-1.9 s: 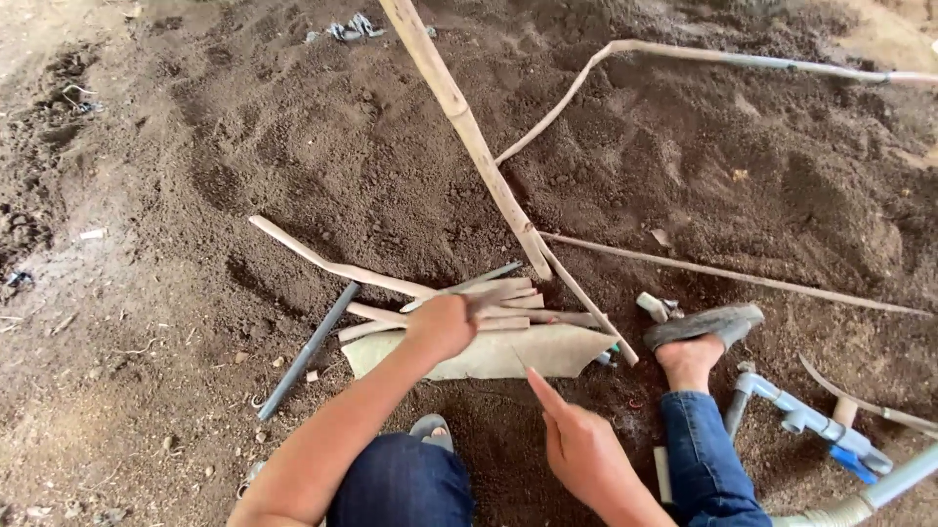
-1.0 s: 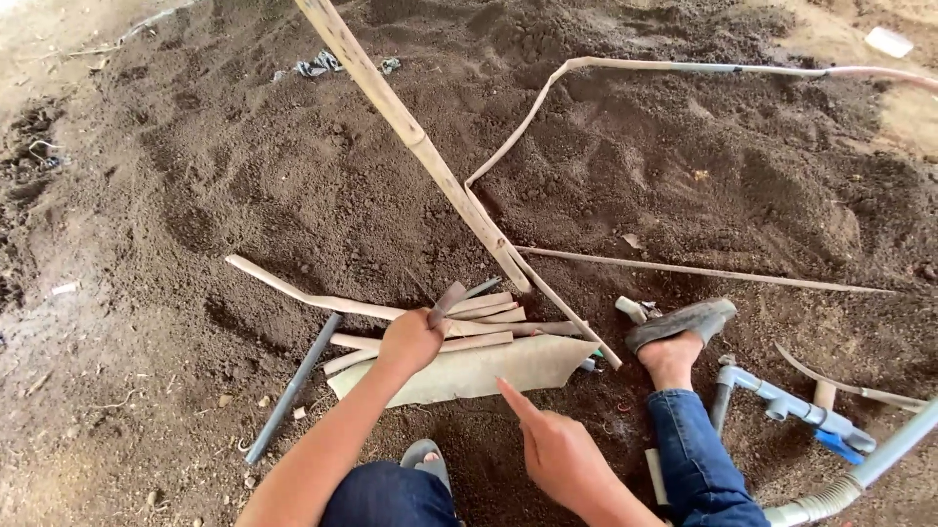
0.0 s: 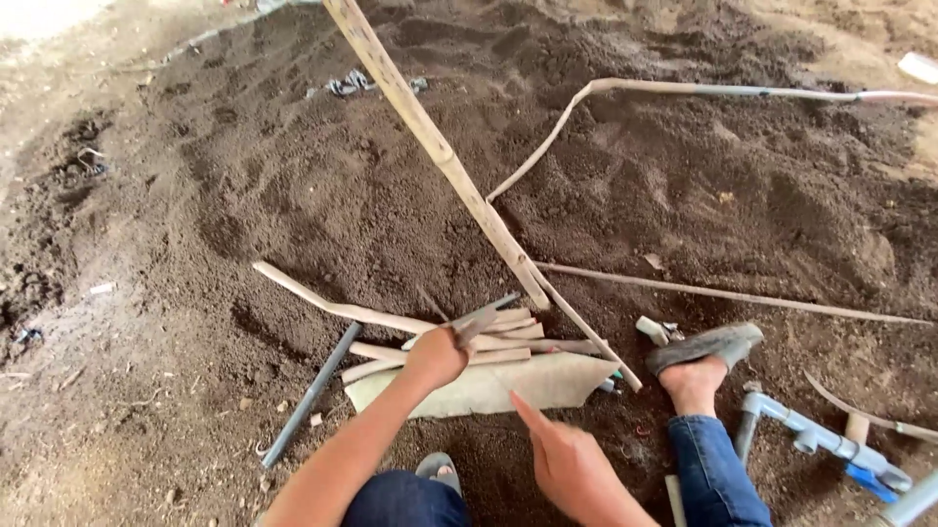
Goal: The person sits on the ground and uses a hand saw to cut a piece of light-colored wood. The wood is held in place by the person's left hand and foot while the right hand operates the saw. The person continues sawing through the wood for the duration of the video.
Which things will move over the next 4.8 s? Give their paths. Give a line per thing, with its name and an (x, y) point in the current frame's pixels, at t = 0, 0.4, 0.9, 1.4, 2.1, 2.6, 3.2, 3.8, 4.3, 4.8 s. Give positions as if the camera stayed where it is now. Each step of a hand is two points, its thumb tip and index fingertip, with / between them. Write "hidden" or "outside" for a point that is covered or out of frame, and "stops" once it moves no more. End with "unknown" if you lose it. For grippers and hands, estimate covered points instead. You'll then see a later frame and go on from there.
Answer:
thin hand saw with black handle: (490, 366) (533, 346) (544, 358) (553, 363) (517, 351) (526, 353) (538, 362) (544, 381) (539, 393) (522, 359)
short wooden stick: (465, 335) (467, 315) (463, 307) (475, 310) (486, 322) (491, 312) (499, 306) (485, 310) (478, 318) (498, 327)
left hand: (468, 346)/(456, 354) (478, 322)/(475, 328) (458, 306)/(478, 320) (477, 324)/(479, 327) (479, 326)/(481, 329) (491, 328)/(483, 331) (503, 321)/(497, 322) (485, 324)/(474, 331) (481, 329)/(471, 343) (497, 333)/(487, 354)
right hand: (539, 440)/(518, 392) (568, 446)/(564, 384) (587, 477)/(598, 413) (596, 473)/(594, 415) (567, 435)/(551, 382) (572, 441)/(556, 382) (581, 453)/(568, 392) (588, 483)/(574, 420) (594, 491)/(576, 433) (568, 453)/(552, 390)

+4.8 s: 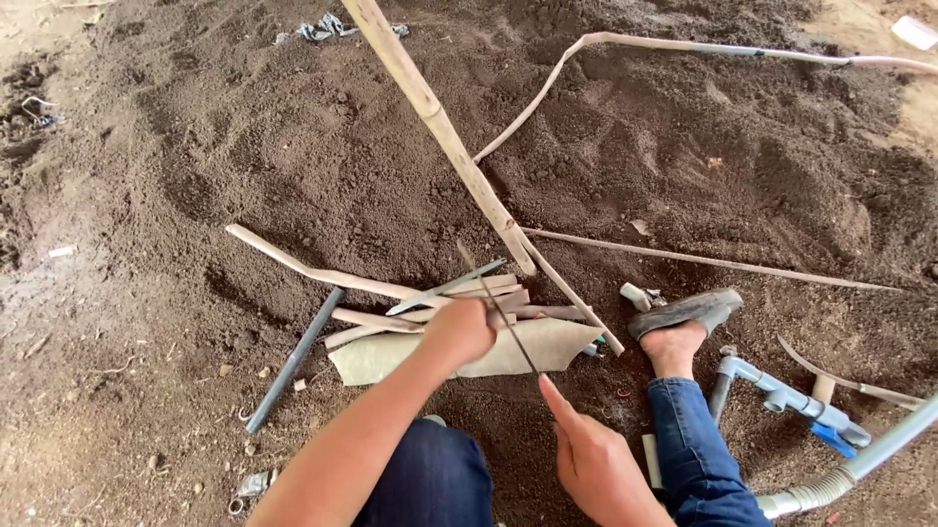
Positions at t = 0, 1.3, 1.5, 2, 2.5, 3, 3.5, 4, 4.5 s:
thin hand saw with black handle: (519, 344) (522, 339) (515, 342) (520, 355) (521, 359) (522, 376) (505, 377) (508, 378) (513, 369)
short wooden stick: (492, 309) (503, 312) (477, 290) (468, 290) (468, 298) (455, 296) (454, 288) (456, 292) (471, 300)
left hand: (492, 315)/(481, 337) (511, 319)/(490, 335) (484, 294)/(470, 314) (471, 303)/(454, 318) (470, 303)/(465, 318) (444, 285)/(456, 318) (439, 282)/(440, 306) (440, 277)/(444, 314) (464, 290)/(456, 321)
right hand: (564, 439)/(549, 377) (554, 409)/(540, 354) (565, 435)/(547, 380) (577, 450)/(551, 393) (584, 460)/(560, 404) (557, 463)/(557, 399) (540, 460)/(535, 418) (550, 453)/(538, 416) (552, 442)/(538, 411)

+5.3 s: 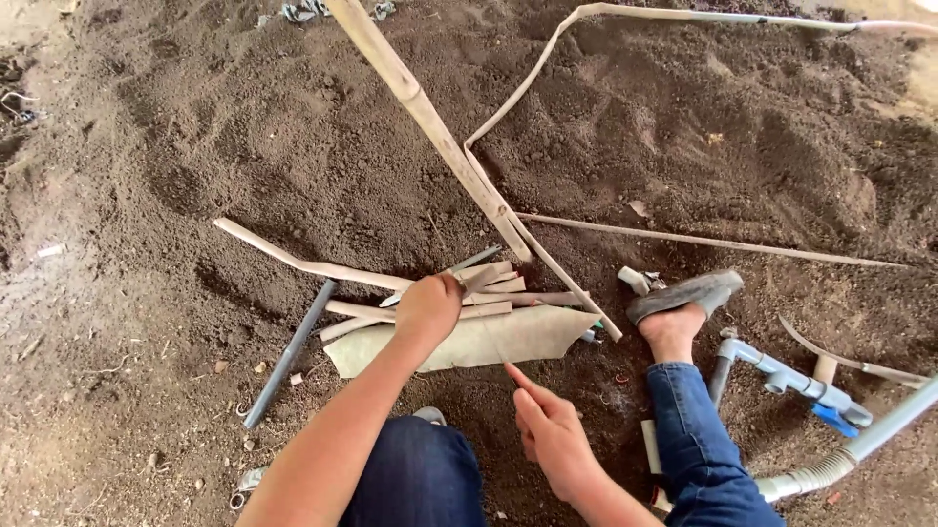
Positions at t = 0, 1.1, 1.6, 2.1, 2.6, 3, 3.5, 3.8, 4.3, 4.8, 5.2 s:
thin hand saw with black handle: (488, 331) (486, 343) (487, 349) (497, 335) (489, 345) (499, 326) (497, 325) (505, 317) (495, 332) (502, 342) (492, 331)
short wooden stick: (463, 287) (450, 292) (449, 289) (472, 299) (458, 290) (478, 299) (476, 297) (496, 313) (468, 291) (467, 284) (453, 271)
left hand: (449, 276)/(451, 310) (437, 279)/(440, 315) (437, 278)/(443, 312) (463, 293)/(454, 311) (448, 279)/(449, 318) (473, 289)/(466, 314) (469, 291)/(471, 312) (487, 302)/(480, 331) (453, 277)/(454, 311) (452, 272)/(455, 312) (447, 263)/(435, 291)
right hand: (519, 396)/(506, 367) (525, 409)/(510, 381) (527, 412)/(512, 381) (530, 397)/(517, 368) (520, 408)/(507, 375) (531, 385)/(518, 355) (523, 379)/(511, 351) (530, 369)/(517, 344) (530, 396)/(516, 367) (540, 410)/(527, 378) (526, 395)/(513, 364)

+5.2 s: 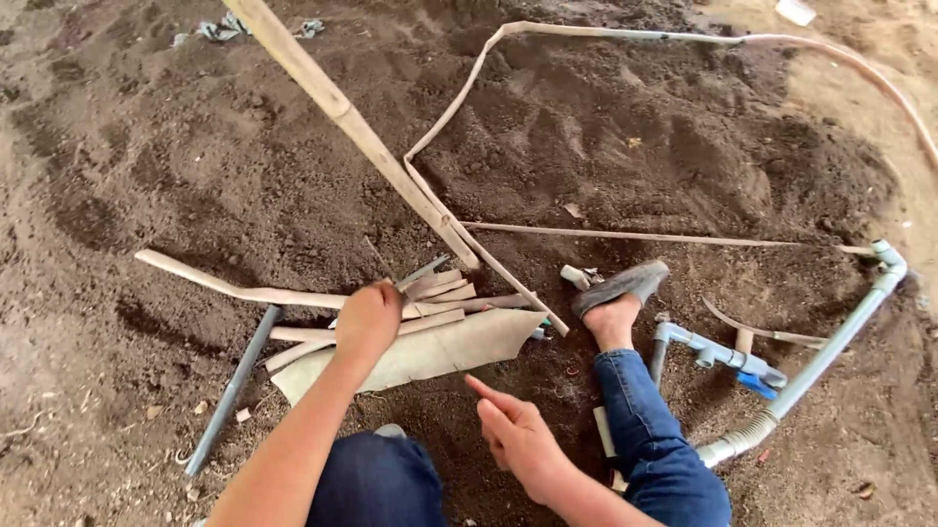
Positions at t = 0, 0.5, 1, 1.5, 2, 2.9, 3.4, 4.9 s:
thin hand saw with black handle: (446, 348) (450, 349) (453, 347) (502, 330) (478, 348) (465, 328) (457, 318) (446, 353)
short wooden stick: (405, 294) (420, 309) (417, 311) (432, 303) (435, 303) (448, 316) (447, 309) (399, 308)
left hand: (397, 287)/(388, 315) (415, 303)/(410, 331) (400, 300)/(405, 334) (417, 300)/(433, 311) (427, 319)/(430, 319) (444, 328)/(437, 338) (443, 329)/(430, 340) (400, 326)/(400, 323)
right hand: (483, 406)/(469, 378) (488, 403)/(473, 378) (489, 397)/(472, 371) (548, 408)/(528, 383) (530, 436)/(517, 379) (517, 403)/(497, 351) (511, 397)/(487, 344) (511, 440)/(483, 382)

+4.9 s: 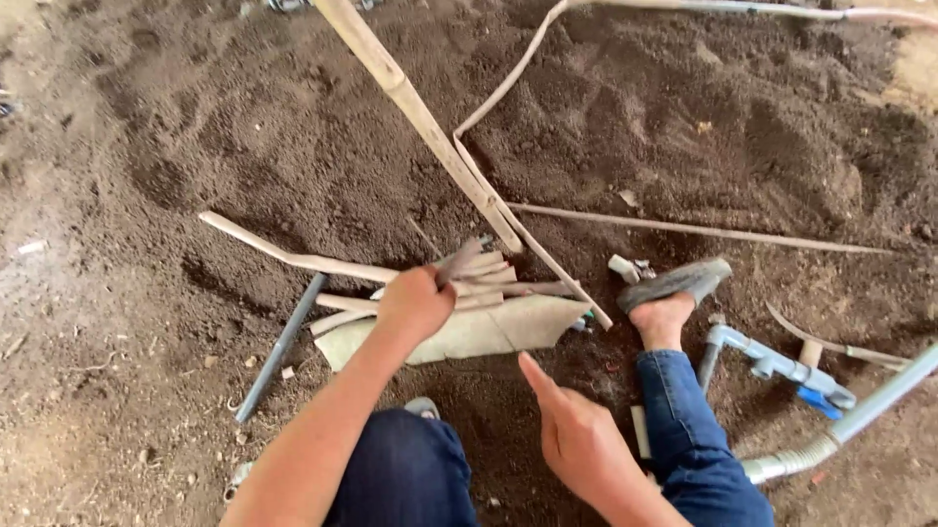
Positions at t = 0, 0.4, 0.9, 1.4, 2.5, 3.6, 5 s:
thin hand saw with black handle: (492, 322) (491, 325) (495, 324) (496, 334) (505, 315) (504, 319) (502, 303)
short wooden stick: (447, 272) (450, 279) (450, 268) (440, 271) (473, 287) (473, 287) (483, 286)
left hand: (447, 290)/(447, 287) (447, 296)/(442, 311) (451, 287)/(446, 294) (438, 289)/(432, 298) (468, 303)/(466, 316) (464, 306)/(466, 305) (475, 305)/(469, 316)
right hand: (551, 416)/(529, 355) (551, 418)/(524, 358) (548, 412)/(525, 352) (553, 427)/(529, 371) (553, 400)/(529, 339) (549, 405)/(528, 344) (547, 393)/(525, 335)

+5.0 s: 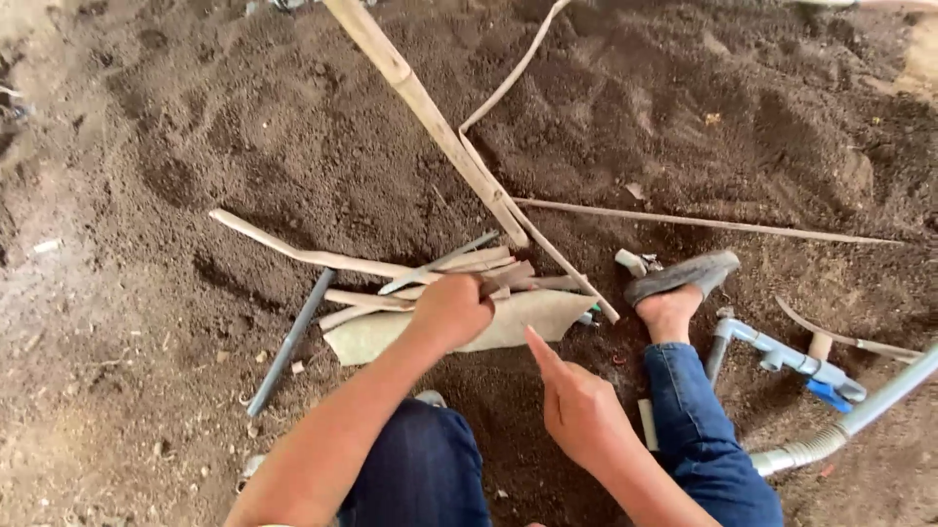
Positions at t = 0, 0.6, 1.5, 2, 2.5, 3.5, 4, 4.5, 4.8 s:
thin hand saw with black handle: (509, 299) (505, 323) (510, 327) (514, 316) (513, 314) (511, 298) (514, 318) (514, 321) (521, 323)
short wooden stick: (490, 283) (447, 264) (458, 272) (477, 281) (493, 298) (493, 289) (458, 263) (469, 276) (470, 273)
left hand: (482, 301)/(476, 312) (448, 280)/(450, 287) (458, 290)/(457, 299) (470, 297)/(465, 310) (486, 314)/(484, 319) (489, 308)/(485, 313) (463, 272)/(466, 288) (468, 296)/(468, 303) (472, 290)/(469, 301)
right hand: (553, 388)/(532, 330) (558, 411)/(537, 351) (568, 413)/(543, 355) (566, 402)/(543, 345) (559, 403)/(536, 344) (562, 389)/(537, 334) (571, 404)/(546, 348) (565, 405)/(543, 350) (575, 414)/(551, 355)

